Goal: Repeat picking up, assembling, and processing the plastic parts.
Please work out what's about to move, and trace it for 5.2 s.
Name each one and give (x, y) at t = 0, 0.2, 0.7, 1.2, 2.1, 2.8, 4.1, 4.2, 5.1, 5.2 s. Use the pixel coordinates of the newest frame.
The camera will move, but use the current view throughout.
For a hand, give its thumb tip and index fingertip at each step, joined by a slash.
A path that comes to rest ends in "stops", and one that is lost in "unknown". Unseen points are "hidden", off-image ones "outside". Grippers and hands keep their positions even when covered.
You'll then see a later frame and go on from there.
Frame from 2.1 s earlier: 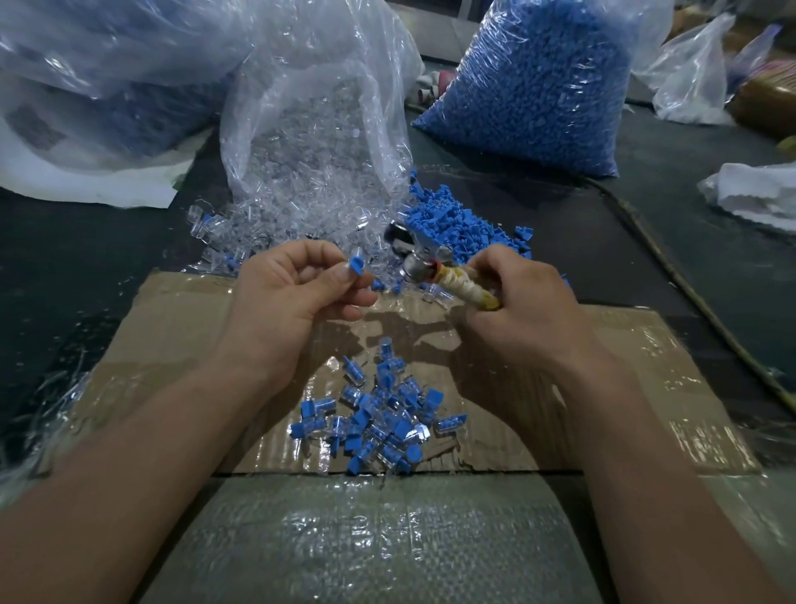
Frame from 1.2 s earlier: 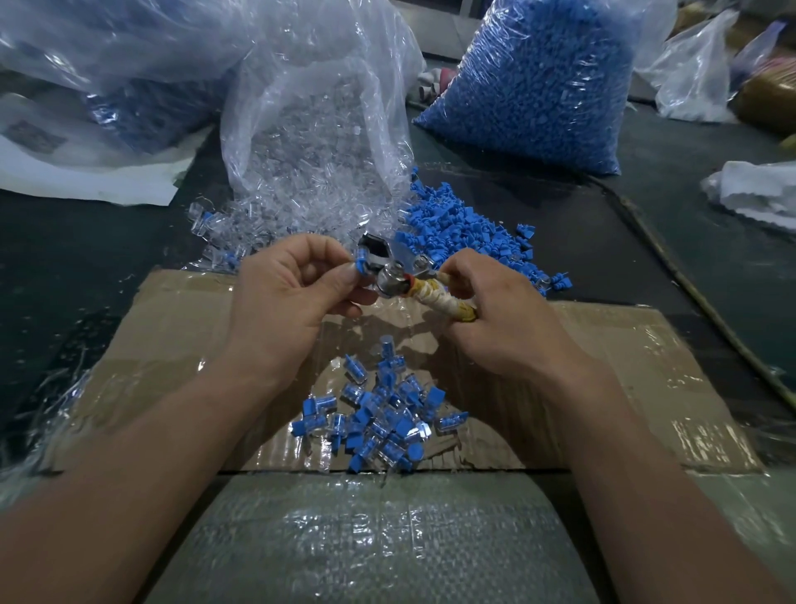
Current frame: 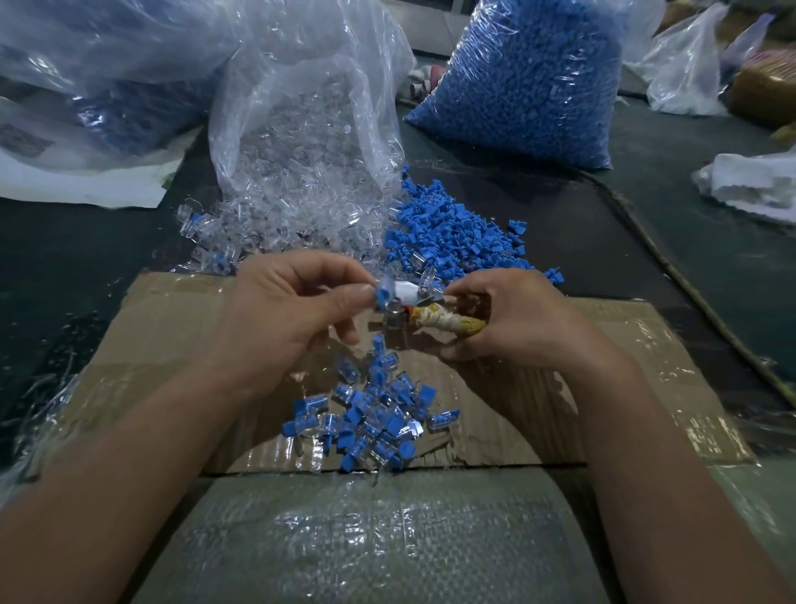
pliers with wrapped handles: (437, 318) (433, 324) (431, 333) stops
assembled blue and clear plastic part: (383, 295) (388, 362) (388, 362) (388, 362) (388, 362) (388, 362) (388, 362) (388, 362) hidden hidden
clear plastic shell: hidden hidden hidden (266, 262) (315, 286) (338, 288) (357, 282) (361, 283) (369, 292) (372, 295)
blue plastic insert: hidden hidden hidden hidden hidden (505, 269) (489, 244) (466, 249) (381, 293) (382, 297)
left hand: (370, 300)/(381, 293) (393, 356)/(407, 329) (287, 257)/(278, 213) (270, 265)/(267, 236) (338, 282)/(337, 281) (344, 294)/(354, 261) (349, 290)/(350, 274) (351, 293)/(353, 275) (369, 297)/(369, 282) (375, 302)/(381, 286)
right hand: (435, 355)/(432, 301) (428, 366)/(431, 297) (432, 345)/(435, 293) (438, 318)/(441, 291) (511, 246)/(511, 256) (492, 274)/(490, 247) (487, 244)/(481, 234) (464, 254)/(455, 232) (374, 304)/(381, 297) (371, 306)/(381, 299)

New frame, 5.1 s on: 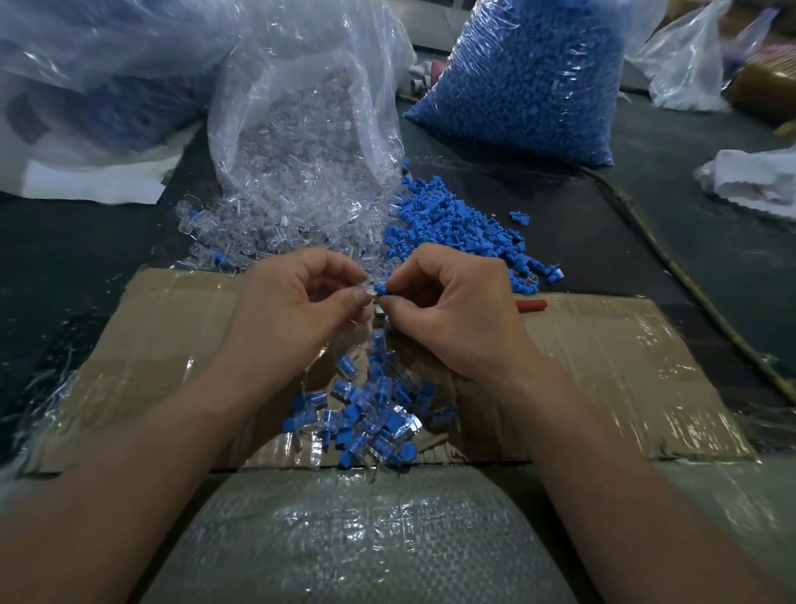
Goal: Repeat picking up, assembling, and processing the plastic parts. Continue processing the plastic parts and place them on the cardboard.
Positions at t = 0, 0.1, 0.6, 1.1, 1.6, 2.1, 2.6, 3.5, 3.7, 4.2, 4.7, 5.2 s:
pliers with wrapped handles: (434, 333) (434, 333) (434, 333) (434, 333) (434, 333) (434, 333) (435, 332) (439, 267) (417, 280) (412, 286) (411, 291) (440, 297)
clear plastic shell: (369, 288) (372, 291) (371, 287) (371, 289) (370, 295) (371, 297) (355, 282) (345, 262) (341, 253) (343, 256) (343, 258) (369, 268)
blue plastic insert: (381, 288) (382, 292) (378, 287) (380, 287) (378, 296) (377, 298) (360, 279) (346, 266) (339, 257) (339, 258) (338, 260) (368, 280)
left hand: (369, 293)/(369, 277) (375, 298)/(381, 281) (370, 293)/(378, 277) (368, 298)/(379, 282) (372, 305)/(376, 292) (373, 307)/(378, 294) (355, 289)/(357, 279) (341, 274)/(339, 264) (337, 264)/(336, 256) (337, 266)/(337, 256) (338, 265)/(340, 260) (358, 286)/(363, 276)
right hand: (374, 300)/(381, 292) (371, 301)/(381, 294) (366, 299)/(366, 273) (375, 301)/(371, 266) (376, 304)/(367, 269) (378, 304)/(371, 272) (460, 333)/(458, 283) (444, 302)/(444, 273) (424, 312)/(424, 279) (419, 318)/(419, 286) (421, 319)/(418, 298) (456, 327)/(441, 292)

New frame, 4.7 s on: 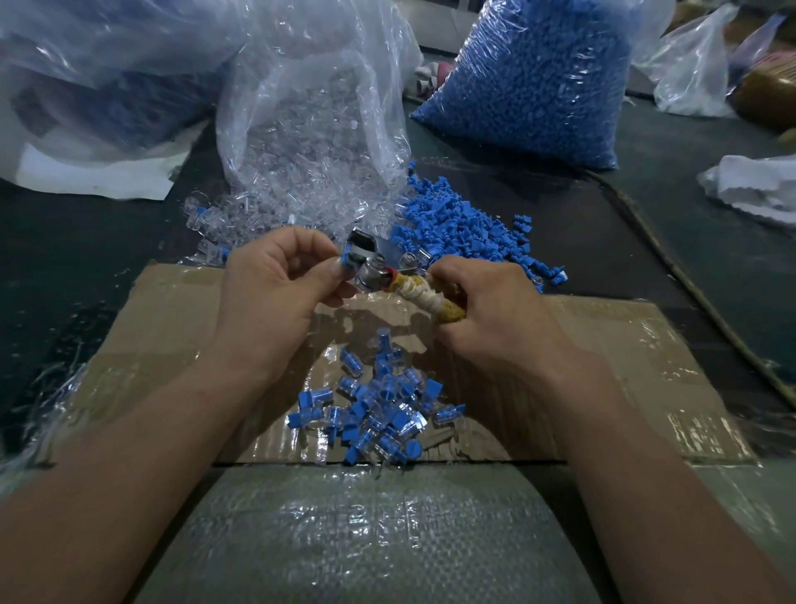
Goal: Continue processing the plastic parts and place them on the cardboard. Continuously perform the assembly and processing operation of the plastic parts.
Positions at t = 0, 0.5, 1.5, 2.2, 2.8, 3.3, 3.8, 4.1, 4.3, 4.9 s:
pliers with wrapped handles: (417, 290) (444, 297) (442, 335) stops
clear plastic shell: (350, 257) (376, 267) hidden hidden hidden hidden hidden hidden hidden hidden
blue plastic insert: (345, 258) (375, 278) hidden hidden hidden hidden hidden hidden hidden hidden
clear plastic shell: hidden hidden (268, 258) (327, 259) (345, 276) (349, 277) (354, 278) stops
left hand: (345, 263)/(347, 258) (365, 284)/(370, 274) (272, 261)/(269, 226) (328, 260)/(339, 229) (342, 275)/(350, 260) (345, 279)/(350, 266) (347, 280)/(356, 266) (349, 283)/(355, 269) stops
right hand: (425, 319)/(423, 297) (460, 327)/(445, 292) (448, 366)/(445, 297) (522, 262)/(520, 258) (504, 281)/(506, 280) (503, 276)/(499, 268) (516, 246)/(506, 235) (504, 239)/(494, 251) (504, 238)/(497, 256) (510, 282)/(508, 270)

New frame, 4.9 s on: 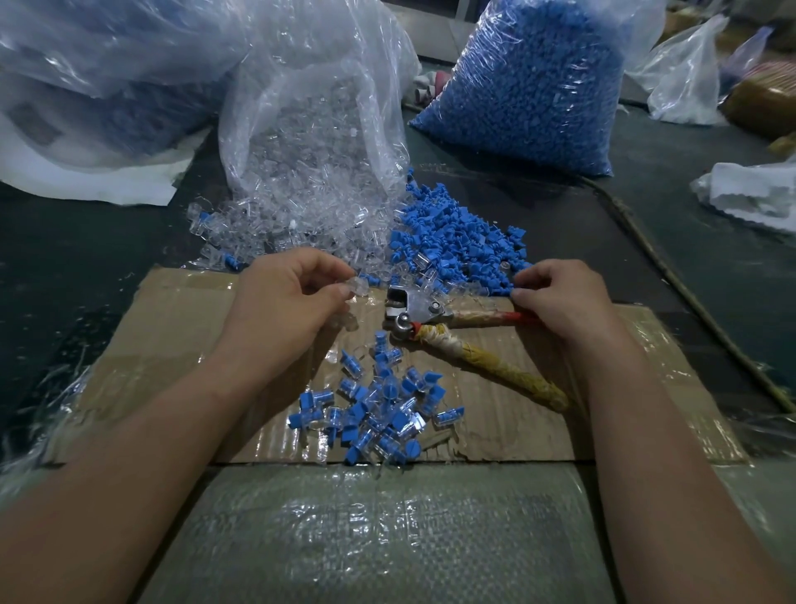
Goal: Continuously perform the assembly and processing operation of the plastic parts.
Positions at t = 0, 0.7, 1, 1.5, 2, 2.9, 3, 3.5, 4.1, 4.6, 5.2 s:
clear plastic shell: (358, 285) (358, 286) (363, 285) (366, 291) (371, 280) (373, 290) (376, 291) (378, 289) (377, 299) stops
blue plastic insert: hidden (508, 264) (449, 258) (402, 281) (393, 290) stops
left hand: (353, 288)/(360, 275) (354, 289)/(360, 278) (360, 290)/(362, 275) (360, 297)/(356, 287) (374, 297)/(373, 266) (374, 304)/(383, 271) (376, 302)/(388, 282) (370, 297)/(379, 283) (379, 311)/(381, 296) (377, 305)/(389, 287) (383, 311)/(385, 295)
right hand: (508, 286)/(505, 275) (514, 265)/(490, 254) (442, 273)/(432, 242) (385, 295)/(388, 273) (377, 304)/(376, 283) (376, 308)/(375, 279) (376, 309)/(375, 278) (371, 311)/(376, 283) (368, 311)/(368, 275) (377, 307)/(378, 265) (379, 310)/(378, 259)

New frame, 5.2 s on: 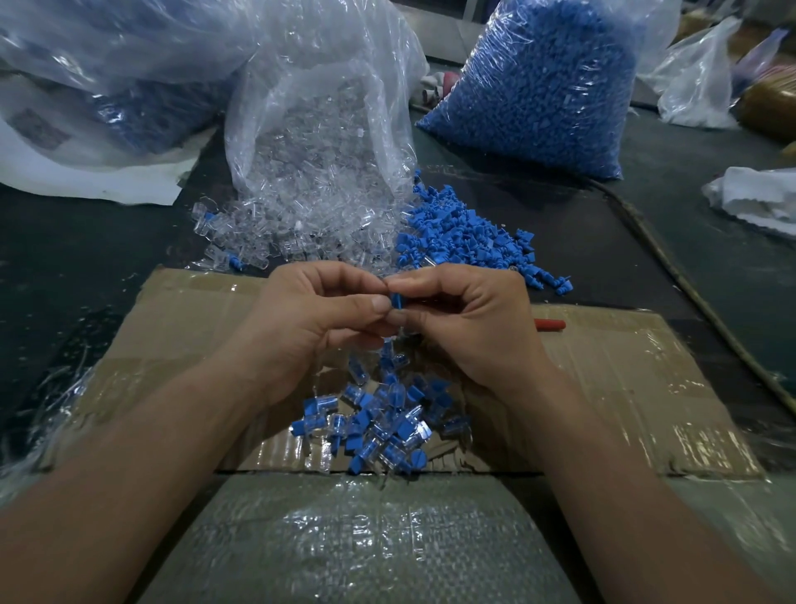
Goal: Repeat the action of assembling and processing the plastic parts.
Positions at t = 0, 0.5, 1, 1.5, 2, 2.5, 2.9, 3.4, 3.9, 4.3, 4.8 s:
pliers with wrapped handles: (448, 346) (448, 346) (448, 346) (448, 346) (448, 343) (453, 321) (447, 291) (432, 301) (433, 306) (431, 306) (441, 324)
clear plastic shell: (389, 301) (384, 300) (389, 303) (387, 310) (370, 289) (366, 287) (366, 276) (368, 267) (368, 271) (366, 269) (409, 333)
blue plastic insert: (397, 301) (390, 300) (396, 303) (393, 310) (374, 286) (370, 283) (368, 272) (363, 267) (365, 272) (361, 270) (409, 340)
left hand: (390, 318)/(392, 301) (383, 311)/(385, 299) (392, 312)/(390, 299) (392, 318)/(390, 308) (369, 298)/(373, 289) (364, 298)/(363, 288) (362, 284)/(361, 271) (361, 277)/(361, 269) (361, 282)/(362, 271) (357, 280)/(361, 271) (395, 340)/(405, 333)
right hand: (385, 316)/(385, 264) (379, 320)/(374, 263) (392, 299)/(378, 286) (388, 304)/(377, 290) (455, 382)/(451, 316) (468, 342)/(458, 325) (450, 319)/(444, 287) (421, 327)/(424, 294) (421, 329)/(425, 312) (424, 331)/(422, 314) (423, 357)/(426, 294)

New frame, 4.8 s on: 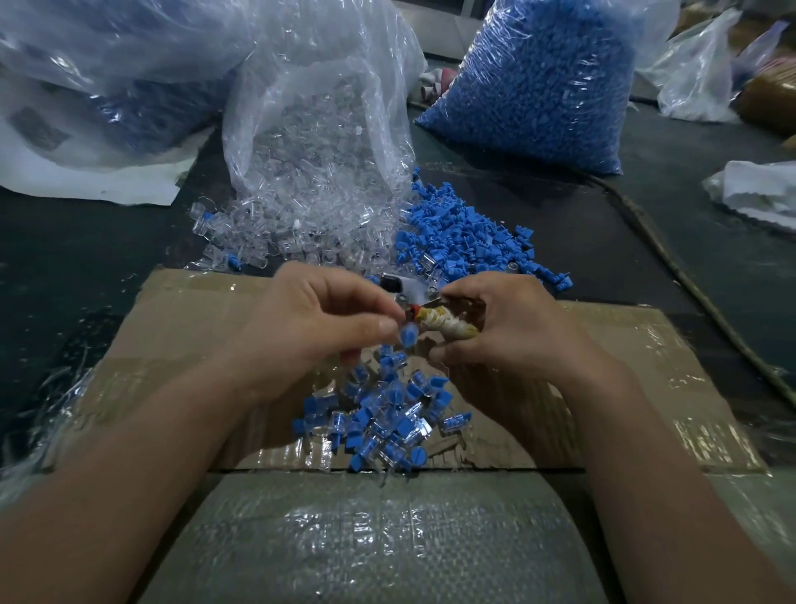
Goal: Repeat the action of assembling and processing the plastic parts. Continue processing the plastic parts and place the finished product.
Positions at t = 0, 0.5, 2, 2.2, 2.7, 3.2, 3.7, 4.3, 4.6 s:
pliers with wrapped handles: (440, 321) (432, 336) (438, 343) stops
clear plastic shell: hidden hidden (342, 298) (337, 308) (362, 276) (377, 290) stops
blue plastic insert: hidden hidden (511, 286) (509, 282) (441, 262) (389, 290) stops
left hand: (393, 338)/(403, 331) (302, 251)/(296, 228) (347, 311)/(355, 282) (343, 318)/(343, 301) (355, 290)/(358, 269) (377, 298)/(381, 290) (376, 299)/(387, 290) (379, 300)/(383, 294) (377, 313)/(385, 300)
right hand: (423, 354)/(425, 291) (423, 361)/(421, 289) (507, 284)/(509, 281) (510, 280)/(497, 270) (428, 273)/(425, 246) (378, 300)/(375, 263) (378, 305)/(377, 256) (374, 314)/(372, 273) (385, 301)/(384, 252)

